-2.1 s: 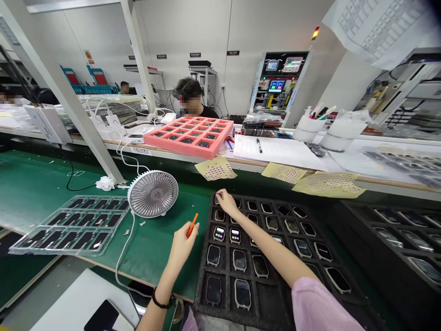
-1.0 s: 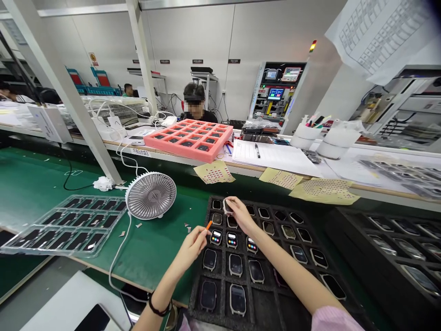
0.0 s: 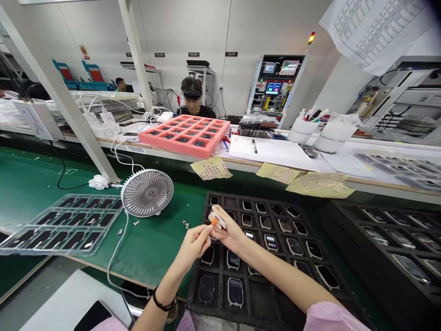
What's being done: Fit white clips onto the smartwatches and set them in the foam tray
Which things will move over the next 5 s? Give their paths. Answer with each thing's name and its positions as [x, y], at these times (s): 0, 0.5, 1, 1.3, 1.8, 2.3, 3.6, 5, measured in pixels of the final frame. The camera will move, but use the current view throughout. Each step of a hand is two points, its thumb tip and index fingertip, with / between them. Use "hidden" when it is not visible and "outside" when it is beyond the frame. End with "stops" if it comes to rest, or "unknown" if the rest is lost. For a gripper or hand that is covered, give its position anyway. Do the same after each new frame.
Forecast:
orange stick tool: [212, 224] [205, 221] [182, 223] [183, 226] [189, 223] [213, 225] [212, 213] [179, 228]
silver smartwatch body: [218, 220] [215, 223] [227, 207] [231, 202] stops
silver smartwatch body: [247, 205] [247, 205] [245, 204] [244, 203] [243, 203] hidden [226, 215] [245, 204]
left hand: [213, 226]/[212, 240] [210, 222]/[209, 233] [190, 222]/[183, 233] [189, 225]/[181, 236] [190, 226]/[193, 227] [211, 228]/[216, 227] [216, 219]/[215, 232] [182, 232]/[180, 233]

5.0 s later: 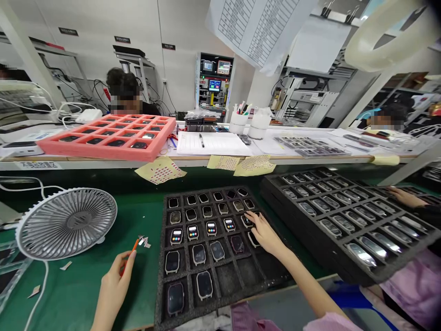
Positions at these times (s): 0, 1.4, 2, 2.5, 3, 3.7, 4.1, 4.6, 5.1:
orange stick tool: [132, 252] [137, 250] [162, 247] [188, 240] [189, 239] [176, 234] [148, 242] [141, 251] [153, 243]
silver smartwatch body: [218, 196] [218, 196] [210, 201] [192, 231] [193, 231] [191, 233] [213, 194] [217, 198] [217, 198]
left hand: [136, 255]/[135, 256] [134, 260]/[136, 260] [160, 253]/[165, 258] [186, 244]/[192, 257] [186, 244]/[193, 256] [182, 237]/[185, 250] [156, 241]/[153, 255] [144, 251]/[144, 259] [156, 243]/[159, 246]
right hand: [254, 227]/[244, 213] [231, 202]/[226, 200] [207, 194]/[204, 196] [185, 220]/[187, 225] [186, 219]/[189, 226] [185, 224]/[185, 228] [210, 193]/[210, 194] [228, 192]/[227, 192] [229, 194]/[230, 191]

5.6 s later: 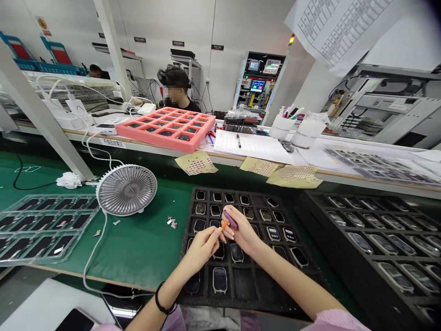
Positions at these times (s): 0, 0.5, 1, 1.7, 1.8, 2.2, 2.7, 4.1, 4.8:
orange stick tool: [224, 226] [223, 224] [223, 227] [182, 219] [173, 220] [169, 224] [202, 221] [218, 214] [167, 224]
purple smartwatch body: [231, 220] [231, 218] [229, 222] [254, 195] [260, 195] [259, 200] stops
silver smartwatch body: [272, 202] [272, 202] [272, 202] [272, 200] [272, 200] [272, 199] [263, 195] [233, 216] [272, 198]
left hand: [223, 229]/[224, 243] [221, 227]/[223, 241] [223, 229]/[223, 243] [192, 219]/[186, 230] [183, 219]/[179, 230] [176, 223]/[173, 234] [200, 224]/[202, 230] [225, 219]/[224, 231] [173, 224]/[169, 235]
right hand: [225, 209]/[226, 215] [225, 207]/[226, 215] [223, 211]/[226, 221] [252, 191]/[252, 192] [258, 189]/[258, 191] [267, 195]/[268, 195] [266, 191]/[261, 192] [227, 208]/[226, 210] [272, 195]/[269, 195]

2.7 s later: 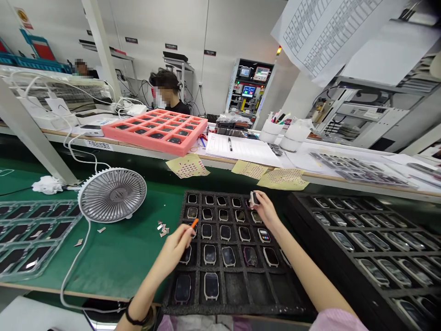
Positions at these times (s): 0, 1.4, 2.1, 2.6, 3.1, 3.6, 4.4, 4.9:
orange stick tool: [193, 226] [210, 219] [157, 230] [163, 226] [215, 232] [220, 232] [212, 226] [164, 230]
silver smartwatch body: [254, 199] [224, 221] [262, 201] stops
silver smartwatch body: [269, 218] [269, 218] [268, 215] [268, 213] [249, 215] [227, 226] [224, 230] [266, 211]
left hand: [191, 229]/[193, 236] [217, 224]/[216, 236] [163, 230]/[159, 243] [170, 225]/[168, 231] [213, 235]/[213, 248] [219, 234]/[221, 250] [218, 229]/[217, 245] [172, 228]/[170, 237]
right hand: [256, 194]/[252, 195] [218, 212]/[218, 214] [263, 197]/[260, 197] [267, 210]/[267, 209] [248, 205]/[246, 208] [224, 214]/[225, 217] [220, 219]/[221, 223] [262, 205]/[262, 208]

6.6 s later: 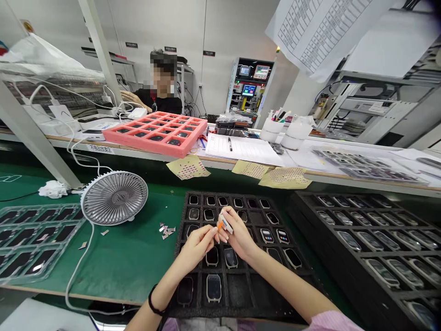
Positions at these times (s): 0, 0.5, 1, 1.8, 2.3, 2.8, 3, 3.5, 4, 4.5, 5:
orange stick tool: [218, 227] [219, 226] [201, 223] [160, 225] [196, 225] [218, 231] [218, 232] [218, 232] [219, 231] [221, 234] [191, 222]
silver smartwatch body: [226, 223] [226, 224] [226, 223] [244, 220] [256, 218] stops
silver smartwatch body: [243, 216] [243, 216] [242, 216] [241, 216] [236, 211] [228, 222] [227, 222] [228, 224] [229, 225] [229, 227] [226, 220]
left hand: [217, 228]/[217, 242] [219, 228]/[219, 244] [209, 225]/[204, 237] [162, 230]/[165, 233] [191, 234]/[197, 238] [213, 237]/[215, 251] [214, 237]/[216, 251] [213, 237]/[216, 251] [215, 237]/[218, 250] [216, 239]/[218, 252] [198, 226]/[194, 237]
right hand: [222, 211]/[223, 216] [219, 212]/[222, 217] [228, 212]/[228, 213] [242, 213]/[241, 212] [231, 206]/[232, 208] [221, 212]/[222, 215] [221, 212]/[222, 215] [222, 211]/[223, 215] [222, 212]/[224, 220] [221, 214]/[226, 225] [228, 213]/[227, 211]

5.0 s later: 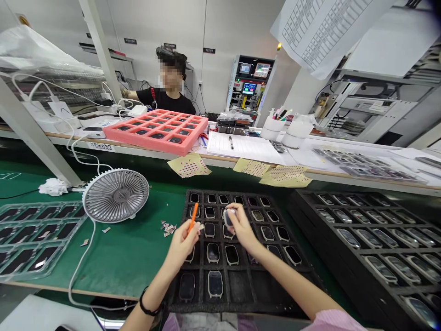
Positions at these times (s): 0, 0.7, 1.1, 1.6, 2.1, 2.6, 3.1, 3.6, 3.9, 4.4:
orange stick tool: [192, 219] [181, 225] [211, 224] [213, 226] [213, 224] [214, 224] [207, 220] [176, 219] [168, 224] [184, 222]
silver smartwatch body: [227, 217] [238, 216] [244, 215] stops
silver smartwatch body: hidden [226, 212] [222, 213] [219, 219] [221, 217] [221, 218] [221, 221] [223, 210] [225, 210] [228, 213]
left hand: [200, 223]/[195, 234] [184, 225]/[182, 228] [209, 228]/[210, 236] [212, 229]/[213, 240] [211, 228]/[214, 240] [212, 229]/[214, 240] [209, 226]/[209, 238] [184, 223]/[178, 235] [171, 228]/[170, 232] [186, 226]/[187, 230]
right hand: [229, 211]/[228, 209] [224, 211]/[223, 208] [219, 205]/[217, 208] [215, 208]/[216, 211] [216, 207]/[219, 212] [218, 208]/[220, 212] [217, 210]/[220, 218] [221, 204]/[221, 206] [222, 208]/[220, 210] [202, 210]/[203, 208]

